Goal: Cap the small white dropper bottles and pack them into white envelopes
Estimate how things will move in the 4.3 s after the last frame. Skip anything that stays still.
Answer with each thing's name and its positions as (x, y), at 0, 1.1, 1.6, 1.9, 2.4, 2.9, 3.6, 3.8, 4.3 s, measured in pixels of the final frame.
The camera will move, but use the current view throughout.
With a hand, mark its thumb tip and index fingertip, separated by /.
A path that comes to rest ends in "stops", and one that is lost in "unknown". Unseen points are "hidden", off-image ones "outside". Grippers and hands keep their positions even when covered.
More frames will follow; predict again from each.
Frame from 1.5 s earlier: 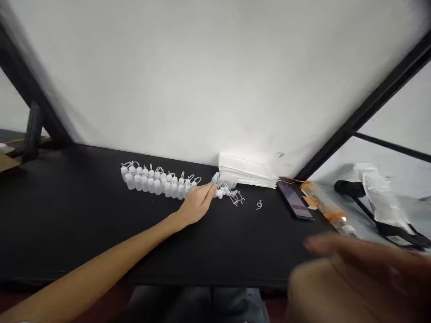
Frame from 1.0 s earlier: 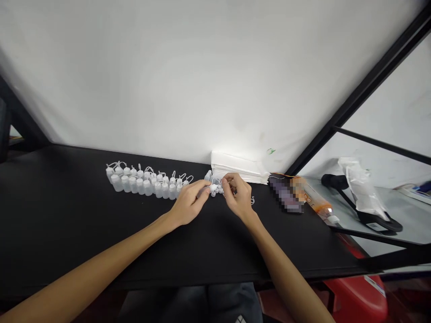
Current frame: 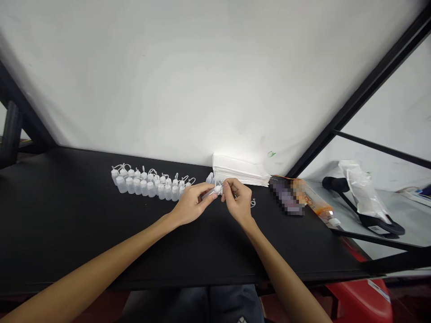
small white dropper bottle with looped cap: (212, 193) (212, 191) (163, 178) (88, 188) (108, 188) (116, 184) stops
left hand: (217, 193)/(218, 192) (217, 193)/(217, 192) (173, 179)/(167, 171) (104, 185)/(94, 180) (116, 189)/(112, 185) (119, 191)/(118, 187) (119, 206)/(120, 200) (123, 209)/(128, 202) (121, 207)/(125, 206)
right hand: (224, 183)/(222, 190) (228, 181)/(225, 184) (235, 178)/(231, 180) (232, 180)/(229, 182) (231, 179)/(229, 182) (231, 180)/(228, 183) (248, 173)/(246, 179) (255, 174)/(251, 181) (265, 182)/(260, 186)

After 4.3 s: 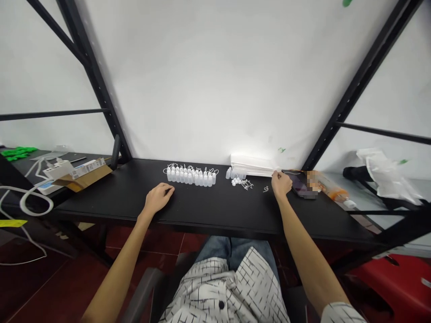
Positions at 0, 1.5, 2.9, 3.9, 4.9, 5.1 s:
left hand: (173, 188)/(174, 189) (240, 184)/(239, 177) (237, 187)/(232, 191) (241, 186)/(237, 189) (238, 184)/(235, 183) (236, 183)/(234, 183)
right hand: (276, 172)/(272, 177) (242, 178)/(242, 178) (247, 187)/(246, 188) (239, 182)/(240, 182) (237, 183)/(237, 181) (237, 182)/(236, 181)

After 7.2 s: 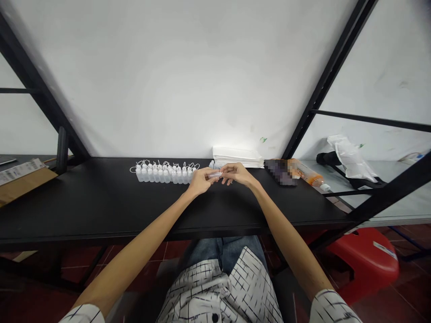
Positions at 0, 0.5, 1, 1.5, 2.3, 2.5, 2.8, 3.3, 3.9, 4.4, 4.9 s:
left hand: (220, 178)/(221, 172) (217, 178)/(223, 172) (220, 178)/(223, 176) (220, 173)/(222, 178) (219, 167)/(214, 179) (218, 165)/(211, 180) (219, 169)/(219, 170) (219, 168)/(219, 173) (219, 169)/(212, 178) stops

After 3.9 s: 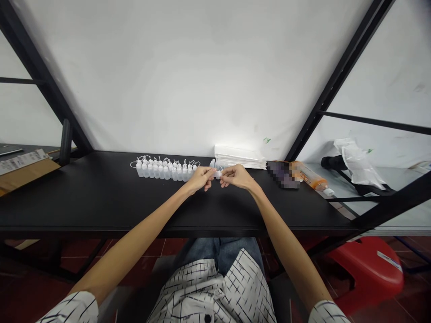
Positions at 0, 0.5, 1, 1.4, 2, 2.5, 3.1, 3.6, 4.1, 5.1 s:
left hand: (219, 168)/(212, 176) (219, 169)/(214, 178) (220, 170)/(215, 178) (219, 173)/(218, 180) (219, 174)/(219, 181) (221, 174)/(218, 182) (220, 175)/(222, 177) (220, 177)/(222, 173) (222, 175)/(223, 170) (223, 175)/(223, 173)
right hand: (217, 180)/(220, 180) (216, 178)/(219, 180) (216, 177)/(218, 180) (217, 179)/(218, 183) (218, 178)/(217, 181) (218, 180)/(220, 184) (218, 178)/(217, 180) (218, 172)/(218, 175) (221, 171)/(220, 173) (219, 178)/(219, 176)

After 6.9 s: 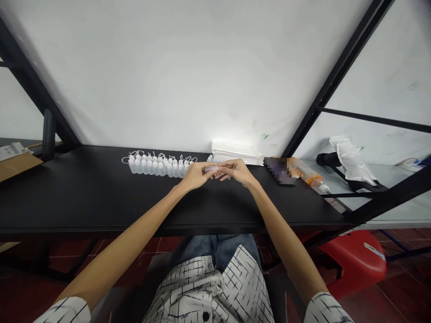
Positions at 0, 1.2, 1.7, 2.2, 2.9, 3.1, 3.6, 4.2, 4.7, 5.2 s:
left hand: (218, 171)/(219, 165) (215, 159)/(212, 166) (216, 160)/(213, 166) (215, 162)/(212, 166) (216, 165)/(212, 169) (216, 165)/(213, 169) (216, 169)/(216, 170) (216, 164)/(216, 160) (216, 166)/(215, 162) (217, 170)/(215, 168)
right hand: (217, 168)/(217, 170) (212, 164)/(209, 162) (212, 164)/(209, 162) (213, 168)/(208, 162) (215, 168)/(210, 164) (216, 168)/(212, 164) (216, 169)/(214, 166) (217, 165)/(214, 163) (217, 163)/(215, 165) (216, 168)/(216, 167)

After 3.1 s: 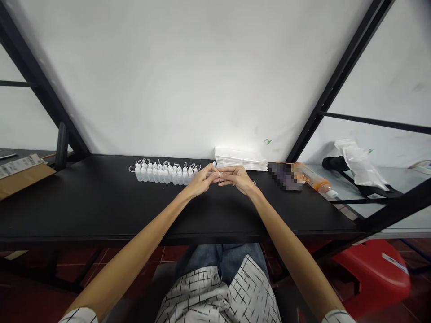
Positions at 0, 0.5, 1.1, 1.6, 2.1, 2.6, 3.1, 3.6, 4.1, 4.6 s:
left hand: (220, 172)/(216, 176) (220, 176)/(220, 177) (220, 171)/(220, 167) (220, 173)/(219, 169) (220, 177)/(219, 174) (222, 178)/(220, 176) (223, 174)/(221, 176) (223, 180)/(223, 173) (225, 178)/(224, 172) (221, 174)/(217, 176)
right hand: (219, 175)/(215, 171) (220, 176)/(218, 173) (220, 172)/(218, 170) (220, 171)/(218, 171) (220, 175)/(220, 174) (220, 181)/(219, 178) (221, 177)/(218, 176) (221, 176)/(219, 176) (226, 168)/(223, 168) (227, 168)/(224, 170)

